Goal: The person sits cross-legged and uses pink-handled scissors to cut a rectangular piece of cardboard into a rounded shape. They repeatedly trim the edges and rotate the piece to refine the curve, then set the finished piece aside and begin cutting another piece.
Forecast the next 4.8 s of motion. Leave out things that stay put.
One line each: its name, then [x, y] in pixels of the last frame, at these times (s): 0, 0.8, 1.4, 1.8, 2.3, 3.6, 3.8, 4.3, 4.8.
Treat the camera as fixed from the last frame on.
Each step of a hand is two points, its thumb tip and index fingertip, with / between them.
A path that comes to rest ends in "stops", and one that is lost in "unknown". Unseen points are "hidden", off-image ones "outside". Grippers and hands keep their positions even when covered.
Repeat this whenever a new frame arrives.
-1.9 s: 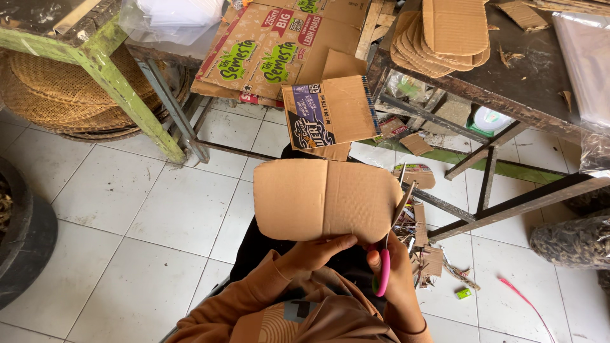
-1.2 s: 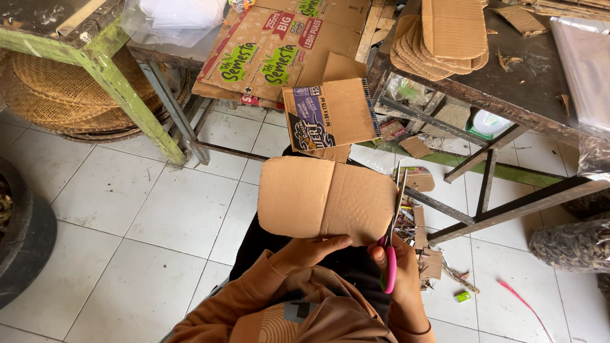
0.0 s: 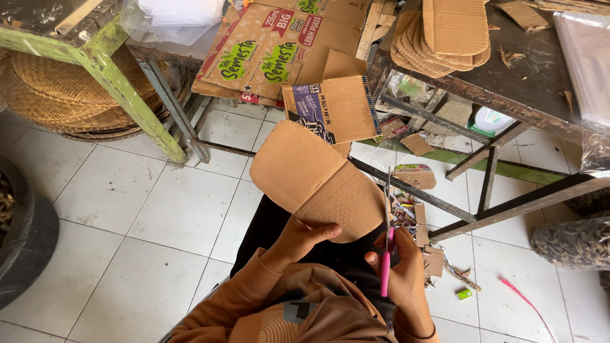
pink-handled scissors: [388, 240] [382, 244] [380, 245] [414, 238] [439, 245] [415, 239] [396, 238] [403, 245] [431, 225]
rounded plain cardboard piece: [318, 183] [312, 178] [318, 183] [361, 177] [440, 46] [443, 9] stops
cardboard piece with purple print on one side: [332, 110] [332, 110] [332, 110] [332, 110] [332, 110] [350, 95] [340, 104] [334, 92] [351, 200]
left hand: [336, 229]/[338, 223] [318, 227]/[324, 199] [318, 232]/[326, 199] [347, 224]/[356, 188] [413, 71]/[404, 55] [321, 130]/[288, 84] [304, 134]/[278, 125] [287, 145]/[286, 139] [296, 200]/[294, 208]
right hand: [363, 255]/[382, 247] [356, 259]/[380, 251] [356, 265]/[377, 250] [393, 245]/[393, 254] [420, 249]/[407, 251] [394, 246]/[386, 248] [375, 246]/[369, 252] [373, 253]/[369, 246] [415, 230]/[404, 222]

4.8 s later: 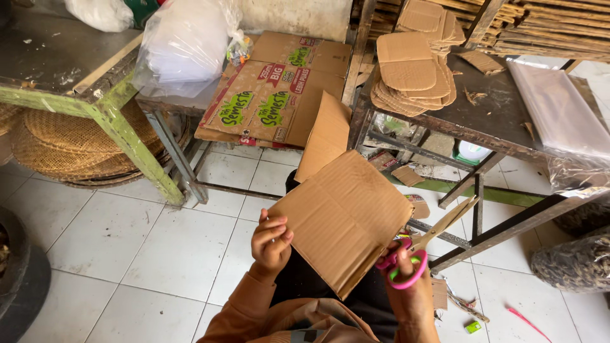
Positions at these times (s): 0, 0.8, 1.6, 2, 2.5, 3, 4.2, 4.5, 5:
pink-handled scissors: [419, 248] [408, 234] [350, 265] [355, 266] [363, 263] [370, 266] [391, 268] [392, 266] [400, 258]
cardboard piece with purple print on one side: [339, 221] [305, 178] [282, 182] [297, 183] [316, 186] [333, 192] [355, 218] stops
left hand: [292, 228]/[290, 236] [314, 224]/[324, 213] [325, 229]/[335, 225] [329, 233]/[336, 233] [337, 242]/[343, 247] [343, 256]/[349, 255] [346, 279]/[350, 278] stops
right hand: [405, 253]/[394, 247] [398, 246]/[379, 234] [350, 284]/[336, 286] [353, 283]/[338, 280] [359, 284]/[344, 273] [367, 286]/[354, 270] [394, 273]/[381, 273] [388, 265]/[383, 275] [395, 255]/[388, 271]

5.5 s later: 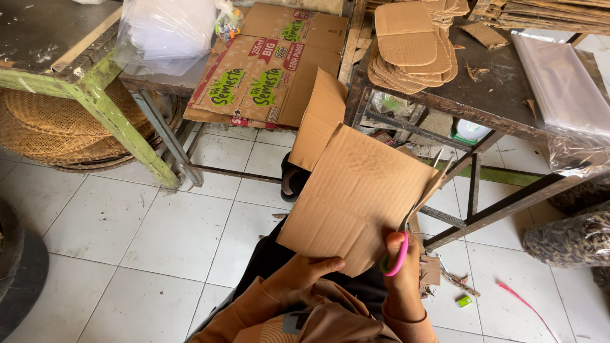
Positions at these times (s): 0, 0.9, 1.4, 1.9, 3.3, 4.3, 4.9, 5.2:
pink-handled scissors: [406, 226] [442, 242] [393, 270] [354, 254] [371, 243] [364, 241] [355, 244] [351, 255]
cardboard piece with purple print on one side: [355, 200] [301, 157] [294, 147] [309, 151] [311, 187] [299, 178] [291, 175] [293, 182]
left hand: [341, 264]/[344, 254] [295, 212]/[298, 220] [304, 203]/[316, 195] [337, 218]/[338, 215] [326, 233]/[329, 222] [267, 194]/[272, 189] [253, 186]/[254, 180] [252, 183]/[248, 170]
right hand: [399, 240]/[392, 247] [405, 260]/[446, 231] [389, 279]/[379, 242] [346, 274]/[333, 250] [362, 266]/[355, 245] [349, 259]/[351, 254] [338, 260]/[344, 259] [330, 268]/[348, 249]

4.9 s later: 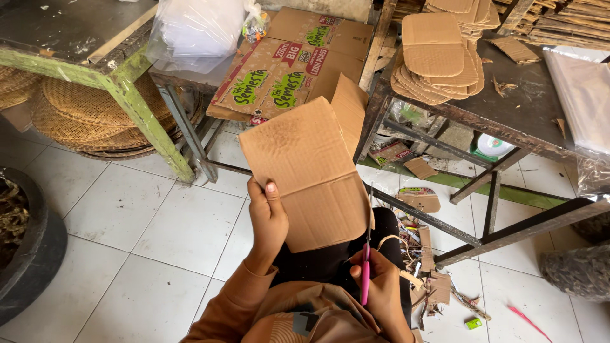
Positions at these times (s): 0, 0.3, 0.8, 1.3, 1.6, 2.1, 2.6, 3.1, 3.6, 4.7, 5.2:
pink-handled scissors: [367, 250] [362, 260] [357, 276] [337, 256] [312, 231] [274, 228] [234, 261] [242, 252] [239, 250] [236, 235] [234, 239]
cardboard piece with purple print on one side: [308, 175] [310, 183] [309, 192] [286, 195] [245, 182] [192, 176] [154, 259] [169, 254] [177, 264] [168, 261] [127, 270]
left hand: [270, 183]/[271, 178] [270, 181]/[267, 168] [270, 184]/[263, 168] [246, 190]/[238, 175] [207, 184]/[200, 171] [147, 192]/[125, 173] [110, 277]/[91, 271] [132, 272]/[121, 277] [139, 277]/[129, 285] [132, 264]/[118, 265] [65, 247]/[101, 224]
right hand: [348, 264]/[354, 264] [341, 271]/[360, 254] [343, 286]/[346, 264] [326, 269]/[324, 255] [297, 243]/[306, 245] [260, 237]/[262, 231] [221, 274]/[222, 263] [226, 257]/[239, 263] [229, 255]/[242, 264] [235, 244]/[238, 258] [229, 248]/[236, 262]

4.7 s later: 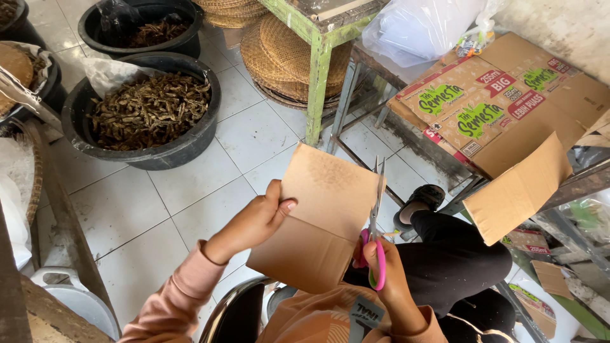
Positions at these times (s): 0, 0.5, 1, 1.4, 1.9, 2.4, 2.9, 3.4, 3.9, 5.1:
pink-handled scissors: [373, 233] [370, 237] [375, 231] [379, 235] [381, 243] [383, 245] [382, 252] [390, 256] [407, 261] outside
cardboard piece with purple print on one side: [317, 219] [294, 208] [316, 175] [322, 172] [330, 171] [331, 173] [325, 173] [339, 182] [361, 189] [476, 269]
left hand: [295, 204]/[281, 196] [273, 164]/[295, 158] [354, 215]/[352, 196] [360, 209]/[359, 207] [358, 222]/[360, 212] [356, 222]/[356, 219] [355, 223]/[356, 217] [364, 234]/[366, 233] [380, 245]/[382, 245] [462, 327]/[462, 324]
right hand: [373, 243]/[357, 253] [367, 243]/[355, 256] [364, 234]/[355, 247] [376, 248]/[353, 245] [378, 254]/[359, 249] [388, 262]/[352, 244] [371, 263]/[364, 258] [384, 260]/[370, 262] [404, 259]/[384, 260] outside

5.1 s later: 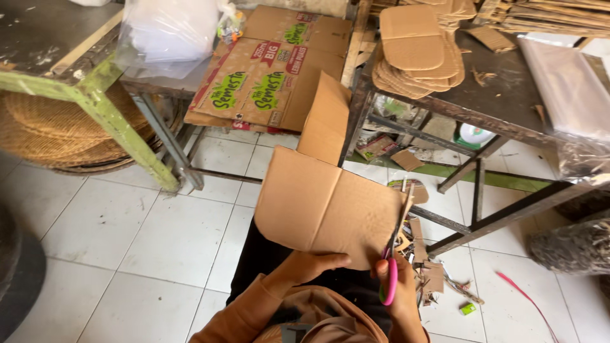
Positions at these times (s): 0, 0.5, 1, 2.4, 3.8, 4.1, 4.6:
pink-handled scissors: [392, 251] [387, 253] [397, 256] [370, 272] [384, 270] [387, 268] [396, 263]
cardboard piece with purple print on one side: [328, 208] [330, 188] [341, 176] [328, 189] [345, 218] [349, 225] [360, 225]
left hand: [344, 258]/[345, 254] [344, 249]/[320, 208] [342, 242]/[319, 191] [300, 200]/[295, 201] [312, 227]/[304, 223] [314, 230]/[305, 223] [321, 232]/[311, 227]
right hand: [382, 262]/[376, 265] [380, 280]/[368, 262] [393, 280]/[382, 265] [363, 286]/[358, 279] [379, 277]/[373, 264] [381, 271]/[373, 265] [393, 267]/[385, 269]

